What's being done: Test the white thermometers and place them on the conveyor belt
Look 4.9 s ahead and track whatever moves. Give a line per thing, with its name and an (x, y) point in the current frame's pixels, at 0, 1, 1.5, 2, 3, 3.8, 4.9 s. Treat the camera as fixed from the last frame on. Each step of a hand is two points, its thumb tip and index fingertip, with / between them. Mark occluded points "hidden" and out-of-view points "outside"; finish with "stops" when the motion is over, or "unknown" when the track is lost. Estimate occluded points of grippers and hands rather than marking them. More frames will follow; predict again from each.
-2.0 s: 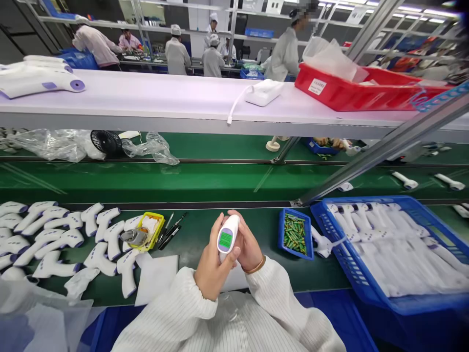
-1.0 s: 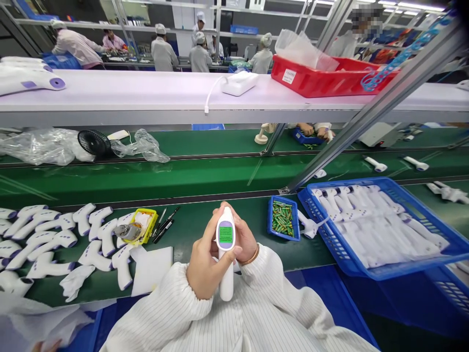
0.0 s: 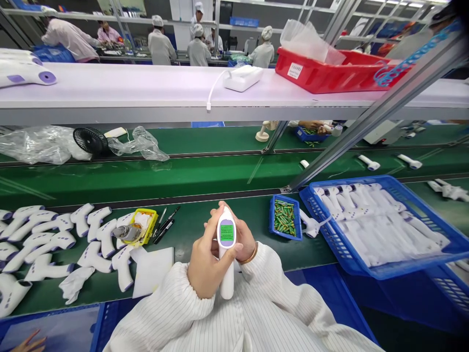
white and purple thermometer: (226, 239) (196, 227) (196, 200) (202, 199) (212, 186) (148, 177) (148, 177)
white and purple thermometer: (305, 164) (305, 164) (305, 164) (305, 164) (256, 155) (232, 184) (244, 254)
left hand: (238, 240)/(223, 208) (192, 214)/(200, 210) (191, 194)/(195, 186) (201, 183)/(203, 177) (216, 177)/(209, 169) (242, 221)/(236, 197) (246, 252)/(231, 215)
right hand: (230, 216)/(218, 204) (205, 258)/(194, 245) (229, 208)/(227, 210) (246, 174)/(246, 175) (271, 167)/(268, 172) (242, 190)/(233, 199) (238, 218)/(228, 215)

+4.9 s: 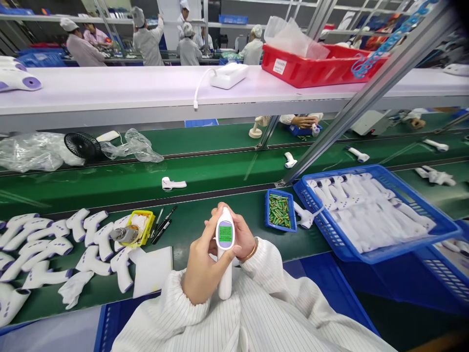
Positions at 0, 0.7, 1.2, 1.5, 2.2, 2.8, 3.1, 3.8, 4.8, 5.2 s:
white and purple thermometer: (225, 240) (219, 232) (211, 209) (189, 214) (197, 180) (197, 179) (197, 179) (193, 177) (157, 181) (157, 181)
white and purple thermometer: (290, 160) (290, 160) (290, 160) (290, 160) (290, 160) (256, 156) (252, 156) (236, 193) (222, 224) (221, 234)
left hand: (237, 244)/(222, 209) (231, 237)/(218, 207) (215, 218)/(207, 206) unknown
right hand: (228, 212)/(220, 210) (228, 218)/(216, 205) (218, 211)/(219, 195) (201, 245)/(190, 233) (210, 196)/(211, 193) (252, 168)/(252, 166) (246, 165)/(248, 164) (247, 192)/(245, 195) (232, 207)/(221, 202) (230, 212)/(221, 206)

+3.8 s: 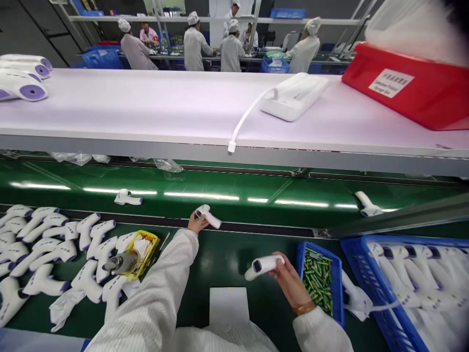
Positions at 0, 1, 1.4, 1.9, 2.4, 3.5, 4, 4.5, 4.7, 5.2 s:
white and purple thermometer: (207, 216) (122, 202) stops
white and purple thermometer: (264, 266) outside outside outside outside (205, 334) (209, 281) (211, 255) (212, 252) (217, 238)
white and purple thermometer: (369, 204) (369, 204) (369, 204) (369, 204) (369, 204) (369, 204) (369, 204) (369, 204) (287, 195) (278, 253)
left hand: (207, 210)/(207, 209) outside/(244, 329) outside outside/(239, 349) outside/(234, 333) (191, 265)/(203, 265) unknown
right hand: (278, 258)/(273, 255) (261, 344)/(242, 308) outside/(240, 325) outside/(238, 325) outside/(235, 320) outside (247, 234)/(242, 236) (281, 203)/(282, 200) (278, 198)/(280, 196) (289, 232)/(278, 235)

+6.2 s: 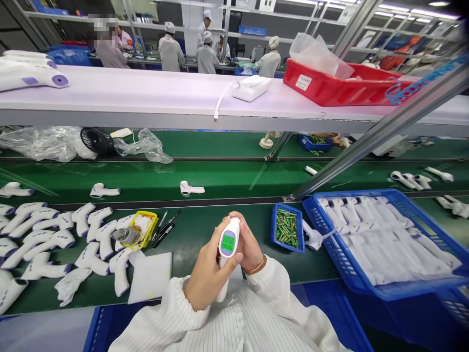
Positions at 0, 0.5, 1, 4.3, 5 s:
white and purple thermometer: (228, 244) (239, 297) (233, 294) (155, 223) (190, 196)
left hand: (240, 249)/(230, 219) (243, 267)/(232, 228) (239, 263)/(227, 224) (151, 207)/(156, 200) (177, 192)/(175, 188)
right hand: (241, 220)/(232, 217) (241, 234)/(235, 226) (239, 235)/(232, 224) (212, 223)/(212, 221) (253, 182)/(256, 181)

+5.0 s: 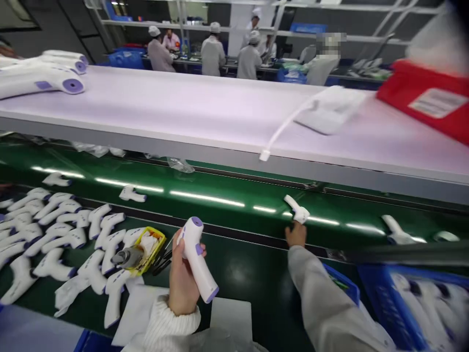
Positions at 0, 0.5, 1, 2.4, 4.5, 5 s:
white and purple thermometer: (198, 256) (214, 222) (212, 210) (146, 198) stops
white and purple thermometer: (296, 208) (286, 206) (280, 243) hidden outside (215, 268)
left hand: (183, 239)/(183, 228) (220, 228)/(200, 204) (208, 203)/(209, 203) outside (182, 265)/(183, 247) (196, 239)/(195, 228)
right hand: (285, 219)/(289, 218) (284, 212)/(295, 213) (295, 248)/(295, 241) outside outside (270, 227)/(271, 226)

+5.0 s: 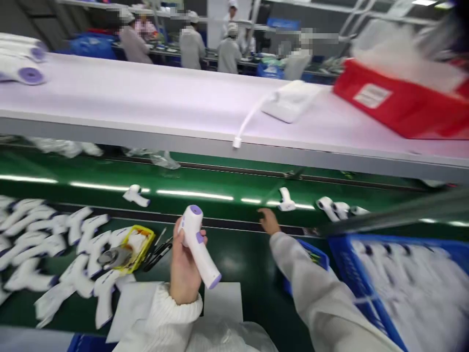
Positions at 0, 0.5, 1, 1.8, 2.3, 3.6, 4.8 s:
white and purple thermometer: (199, 244) (196, 239) (201, 224) (126, 256) stops
white and purple thermometer: (287, 199) (274, 193) (264, 224) (229, 293) outside outside hidden
left hand: (182, 227)/(181, 218) (181, 219)/(179, 213) (204, 213)/(198, 205) (241, 311)/(238, 261) outside/(235, 313) outside/(223, 311) unknown
right hand: (253, 213)/(253, 212) (270, 204)/(266, 201) (280, 212)/(272, 215) (254, 265)/(235, 254) (244, 318)/(221, 285) outside/(219, 295) unknown

